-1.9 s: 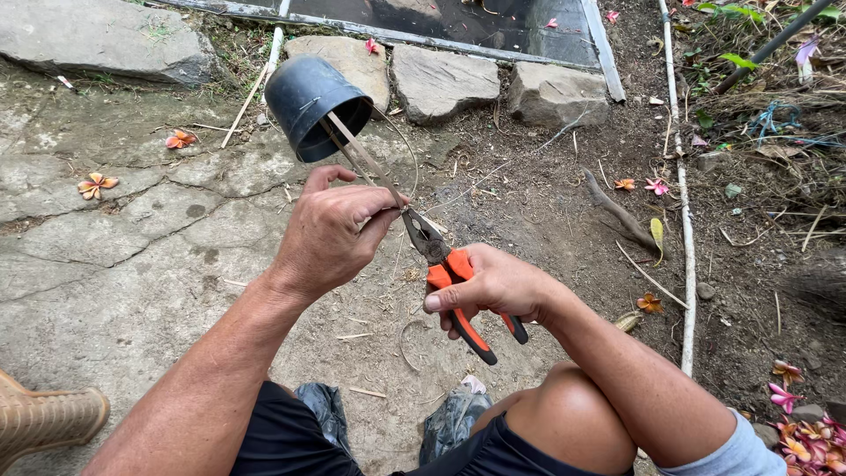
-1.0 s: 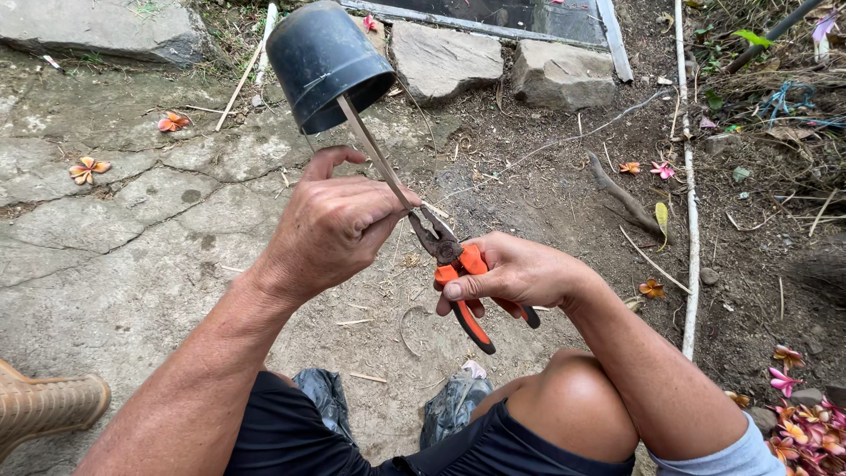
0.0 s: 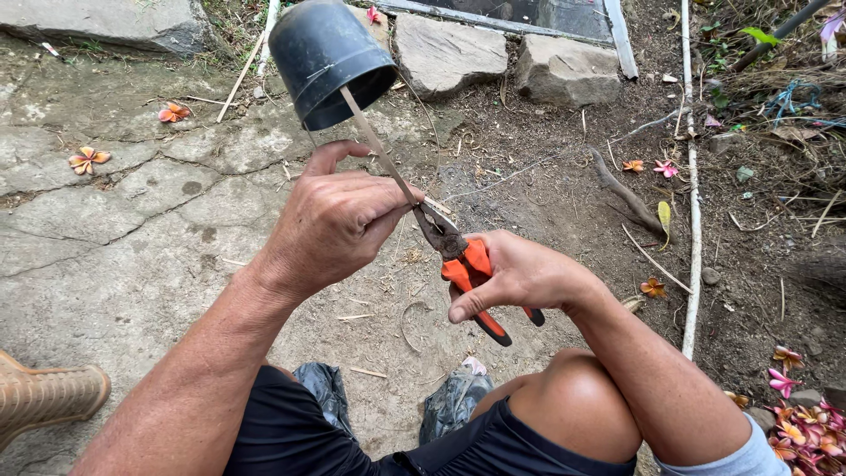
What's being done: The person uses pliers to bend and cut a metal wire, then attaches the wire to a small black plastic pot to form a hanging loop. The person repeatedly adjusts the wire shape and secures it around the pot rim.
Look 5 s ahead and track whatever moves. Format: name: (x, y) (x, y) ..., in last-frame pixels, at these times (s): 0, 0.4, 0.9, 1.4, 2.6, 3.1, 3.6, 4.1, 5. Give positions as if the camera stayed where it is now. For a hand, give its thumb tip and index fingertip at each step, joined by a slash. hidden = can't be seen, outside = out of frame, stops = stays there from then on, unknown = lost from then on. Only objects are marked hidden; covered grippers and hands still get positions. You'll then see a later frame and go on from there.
orange-handled pliers: (465, 264) (468, 246) (470, 230) (471, 211) (475, 228) (466, 247) stops
small black plastic pot with bamboo handles: (330, 65) (319, 64) (298, 57) (275, 65) (298, 57) (316, 59) (305, 57) (315, 62) (312, 66)
thin metal wire with looped end: (549, 159) (545, 136) (535, 122) (523, 95) (419, 256) (434, 283) stops
left hand: (407, 204)/(413, 207) (405, 198)/(413, 195) (410, 184)/(415, 177) (397, 171)/(401, 171) (406, 168)/(411, 173) (403, 175)/(409, 190) (408, 172)/(411, 178) (405, 184)/(414, 183) (406, 190)/(410, 194)
right hand: (449, 318)/(459, 292) (466, 283)/(471, 222) (469, 268)/(480, 194) (471, 239)/(482, 178) (462, 256)/(460, 248) (465, 266)/(448, 267) (451, 280)/(451, 268) (459, 272)/(448, 271) (471, 293)/(480, 254)

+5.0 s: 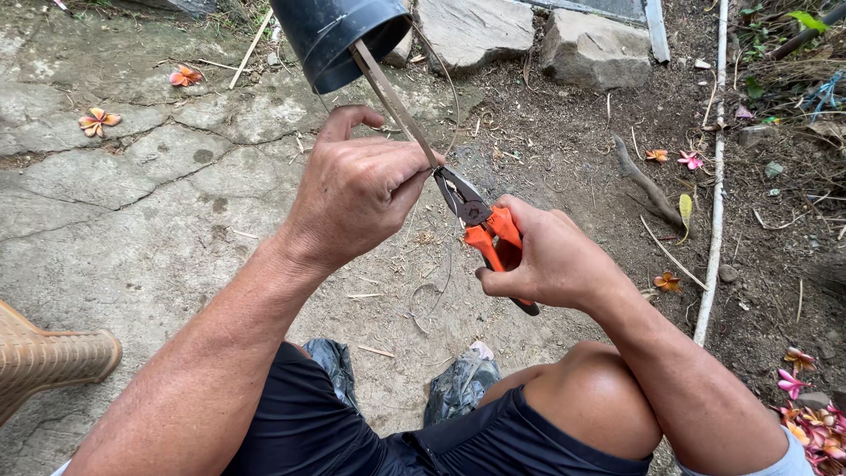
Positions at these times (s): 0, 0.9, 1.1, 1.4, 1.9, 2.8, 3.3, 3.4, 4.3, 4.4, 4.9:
orange-handled pliers: (486, 230) (488, 187) (488, 195) (485, 212) (475, 222) (474, 237) (485, 207) (483, 203) (489, 216) (488, 218) (477, 222)
small black plastic pot with bamboo handles: (338, 30) (285, 46) (300, 40) (318, 47) (321, 54) (348, 48) (307, 48) (300, 51) (314, 57) stops
thin metal wire with looped end: (449, 264) (545, 246) (572, 230) (602, 245) (585, 229) (637, 300) (623, 251) (585, 192) (415, 213) (416, 213) (413, 243)
left hand: (430, 169)/(434, 174) (418, 140)/(418, 144) (426, 144)/(423, 147) (421, 150)/(424, 154) (416, 158)/(418, 157) (420, 165)/(426, 171) (422, 146)/(424, 145) (420, 140)/(421, 140) (429, 143)/(426, 147) stops
right hand: (488, 279)/(499, 240) (499, 216)/(512, 149) (486, 227)/(489, 178) (477, 246)/(479, 239) (473, 245)/(464, 252) (464, 303)/(478, 260) (489, 262)/(507, 180) (492, 259)/(512, 164) (510, 260)/(493, 257) (504, 259)/(484, 262) (488, 255)/(465, 248)

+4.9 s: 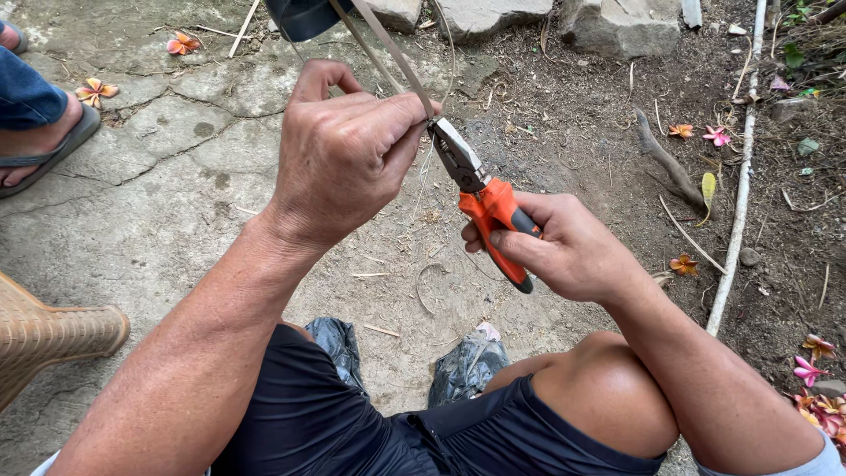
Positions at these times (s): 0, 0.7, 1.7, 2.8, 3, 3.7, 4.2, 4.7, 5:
orange-handled pliers: (486, 202) (730, 101) (512, 300) stops
small black plastic pot with bamboo handles: (311, 16) (302, 22) (387, 223) (428, 248) (413, 233) (416, 242) (401, 243) (399, 234) (427, 241)
thin metal wire with looped end: (418, 225) (441, 207) (600, 103) (609, 186) (612, 187) (671, 85) (695, 79) (692, 91) (698, 53)
left hand: (430, 117)/(430, 123) (409, 125)/(413, 123) (437, 185)/(445, 192) (458, 184)/(458, 200) (455, 178)/(451, 172) (458, 185)/(473, 181) (457, 196)/(469, 195) (448, 200)/(460, 196) (467, 212)/(462, 205)
right hand: (497, 238)/(472, 229) (713, 109)/(712, 90) (453, 192)/(438, 148) (465, 173)/(461, 163) (464, 165)/(463, 156) (502, 131)/(496, 123) (516, 128)/(509, 122) stops

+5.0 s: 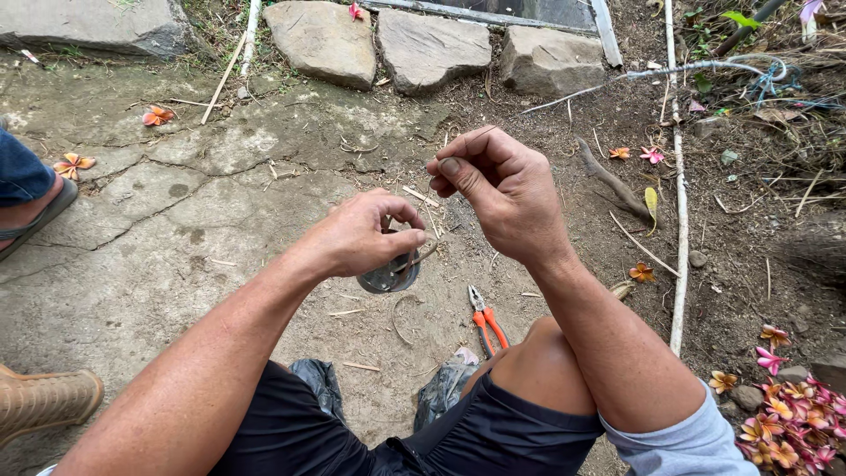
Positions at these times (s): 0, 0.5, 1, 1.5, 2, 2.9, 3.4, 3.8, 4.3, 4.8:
small black plastic pot with bamboo handles: (389, 268) (396, 269) (412, 266) (398, 272) (395, 260) (411, 265) (416, 267) (404, 263) (406, 249) (404, 270)
thin metal wire with looped end: (588, 90) (573, 81) (587, 85) (576, 74) (560, 76) (570, 78) (575, 77) (587, 79) (593, 81) (445, 101)
left hand: (425, 240)/(421, 233) (438, 241)/(435, 235) (446, 231)/(448, 229) (436, 206)/(451, 205) (433, 205)/(446, 206) (426, 243)/(436, 208) (432, 245)/(442, 217) (425, 230)/(440, 196) (417, 222)/(440, 195) (420, 207)/(440, 196)
right hand: (448, 163)/(442, 157) (451, 169)/(446, 167) (460, 161)/(455, 155) (466, 152)/(458, 149) (473, 148)/(462, 141) (483, 144)/(473, 137) (496, 141)/(486, 134) (491, 139)/(475, 131) (485, 128)/(462, 125) (440, 137)/(423, 136)

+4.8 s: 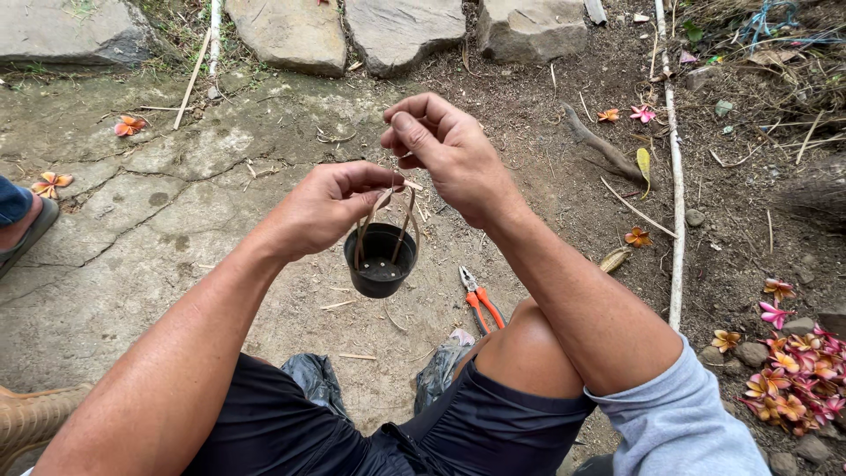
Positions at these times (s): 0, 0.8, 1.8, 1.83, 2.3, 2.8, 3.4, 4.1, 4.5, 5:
small black plastic pot with bamboo handles: (381, 259) (372, 231) (379, 236) (379, 236) (382, 238) (378, 228) (358, 229) (350, 219) (359, 241) (367, 217)
thin metal wire with looped end: (403, 79) (384, 45) (382, 42) (382, 42) (387, 52) (407, 51) (450, 38) (512, 75) (523, 31) (370, 19)
left hand: (391, 193)/(411, 180) (355, 144)/(367, 133) (358, 183)/(369, 166) (358, 183)/(370, 167) (363, 187)/(373, 168) (352, 163)/(376, 151) (362, 172)/(365, 156) (375, 174)/(364, 157) (378, 176)/(368, 153) (350, 148)/(355, 129)
right hand: (400, 119)/(385, 119) (404, 150)/(390, 138) (406, 181)/(400, 164) (405, 181)/(400, 165) (400, 183)/(395, 168) (410, 157)/(407, 143) (409, 171)/(388, 149) (398, 171)/(398, 166) (395, 167)/(400, 167) (397, 156)/(382, 138)

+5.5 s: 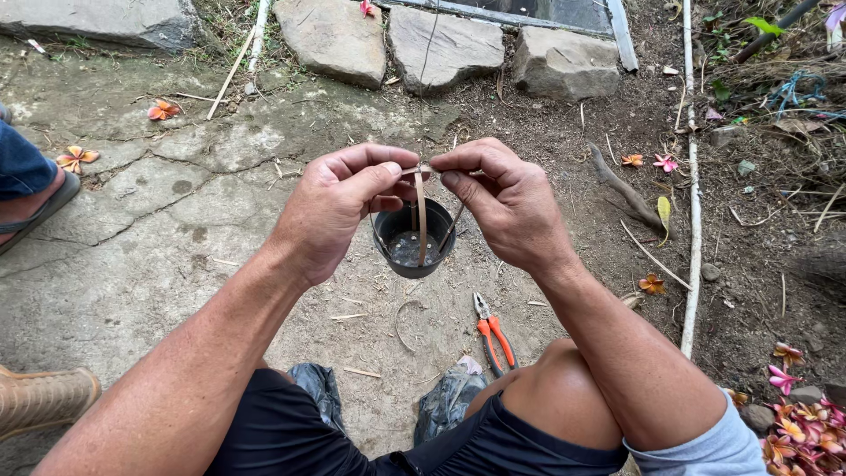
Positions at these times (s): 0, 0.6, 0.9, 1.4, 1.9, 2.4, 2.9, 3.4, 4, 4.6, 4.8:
small black plastic pot with bamboo handles: (414, 238) (409, 244) (402, 244) (408, 278) (428, 276) (424, 271) (412, 295) (435, 264) (407, 270) (400, 276) (369, 285)
thin metal wire with looped end: (426, 59) (409, 57) (428, 63) (483, 65) (466, 67) (486, 61) (473, 85) (504, 80) (604, 172) (610, 128) (575, 94)
left hand: (393, 168)/(414, 163) (407, 178)/(412, 170) (411, 185)/(418, 184) (434, 221)/(436, 224) (450, 228)/(447, 227) (457, 209)/(458, 200) (458, 216)/(456, 211) (460, 207)/(464, 194) (445, 174)/(455, 170) (438, 176)/(448, 176) (419, 169)/(427, 173)
right hand: (445, 181)/(434, 167) (434, 187)/(422, 173) (432, 180)/(426, 155) (443, 167)/(430, 164) (455, 164)/(444, 162) (471, 150)/(460, 137) (464, 161)/(455, 153) (479, 150)/(471, 142) (473, 154)/(480, 150) (475, 157)/(476, 133) (480, 185)/(473, 150)

